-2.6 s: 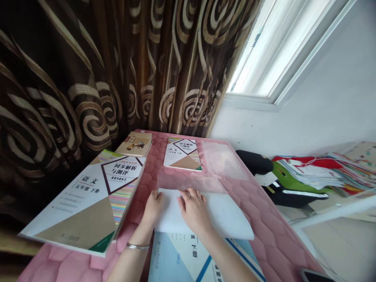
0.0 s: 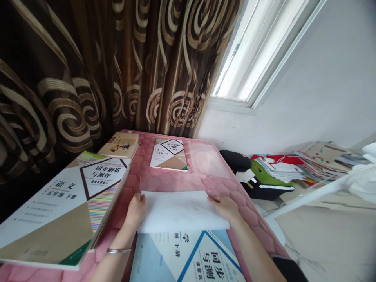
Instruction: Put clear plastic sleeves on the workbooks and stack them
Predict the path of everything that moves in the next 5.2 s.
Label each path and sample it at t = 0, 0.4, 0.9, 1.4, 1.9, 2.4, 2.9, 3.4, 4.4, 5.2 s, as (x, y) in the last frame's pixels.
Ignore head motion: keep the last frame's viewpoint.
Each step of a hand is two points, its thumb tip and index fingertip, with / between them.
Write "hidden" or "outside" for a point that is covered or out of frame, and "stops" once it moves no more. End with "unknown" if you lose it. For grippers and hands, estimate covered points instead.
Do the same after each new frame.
clear plastic book sleeve: (174, 185) (175, 185) (176, 185) (175, 184) (176, 182) (176, 182) (175, 183) (177, 181) (184, 182) (183, 182)
left hand: (143, 195)/(144, 200) (144, 198)/(144, 191) (161, 203)/(167, 198) (189, 202)/(186, 191) (197, 201)/(191, 191) (155, 196)/(156, 195) (143, 197)/(138, 193) (145, 193)/(139, 190) (151, 191)/(147, 199) (149, 191)/(144, 202)

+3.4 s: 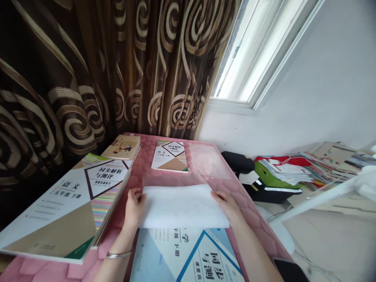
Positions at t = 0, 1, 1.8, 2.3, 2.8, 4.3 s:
left hand: (146, 193)/(140, 191) (151, 191)/(148, 199) (149, 192)/(145, 202) stops
right hand: (212, 192)/(213, 198) (221, 195)/(219, 199) (219, 197)/(218, 198) (222, 197)/(222, 202) (219, 195)/(216, 199) (220, 196)/(218, 202)

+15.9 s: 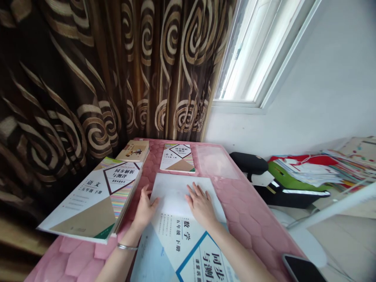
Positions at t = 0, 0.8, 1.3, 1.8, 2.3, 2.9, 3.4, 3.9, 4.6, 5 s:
left hand: (156, 197)/(147, 185) (175, 197)/(177, 187) (174, 186)/(171, 176) (171, 184)/(168, 175) (175, 187)/(174, 178) (183, 186)/(180, 176) (162, 196)/(160, 186) (162, 202)/(162, 191) stops
right hand: (187, 196)/(187, 186) (188, 198)/(186, 190) (185, 194)/(186, 187) (188, 183)/(193, 176) (196, 185)/(202, 178) (183, 182)/(186, 176) (197, 184)/(201, 178) (155, 181)/(163, 180) (153, 185)/(160, 184) (156, 176)/(160, 176)

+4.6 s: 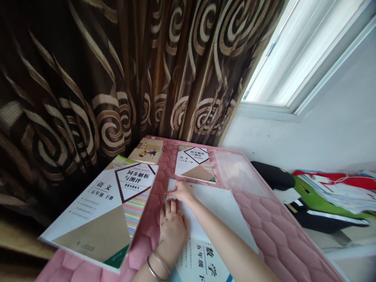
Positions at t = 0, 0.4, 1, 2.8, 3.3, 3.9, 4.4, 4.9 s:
left hand: (180, 215)/(178, 201) (181, 215)/(177, 202) (180, 214)/(178, 199) (242, 227)/(234, 209) (243, 227)/(235, 209) (190, 193)/(189, 183) (190, 191)/(191, 185) (189, 187)/(189, 180)
right hand: (168, 192)/(175, 191) (171, 181)/(175, 181) (224, 212)/(223, 200) (230, 193)/(236, 194) (230, 194)/(236, 196) (239, 200)/(239, 204) outside unknown

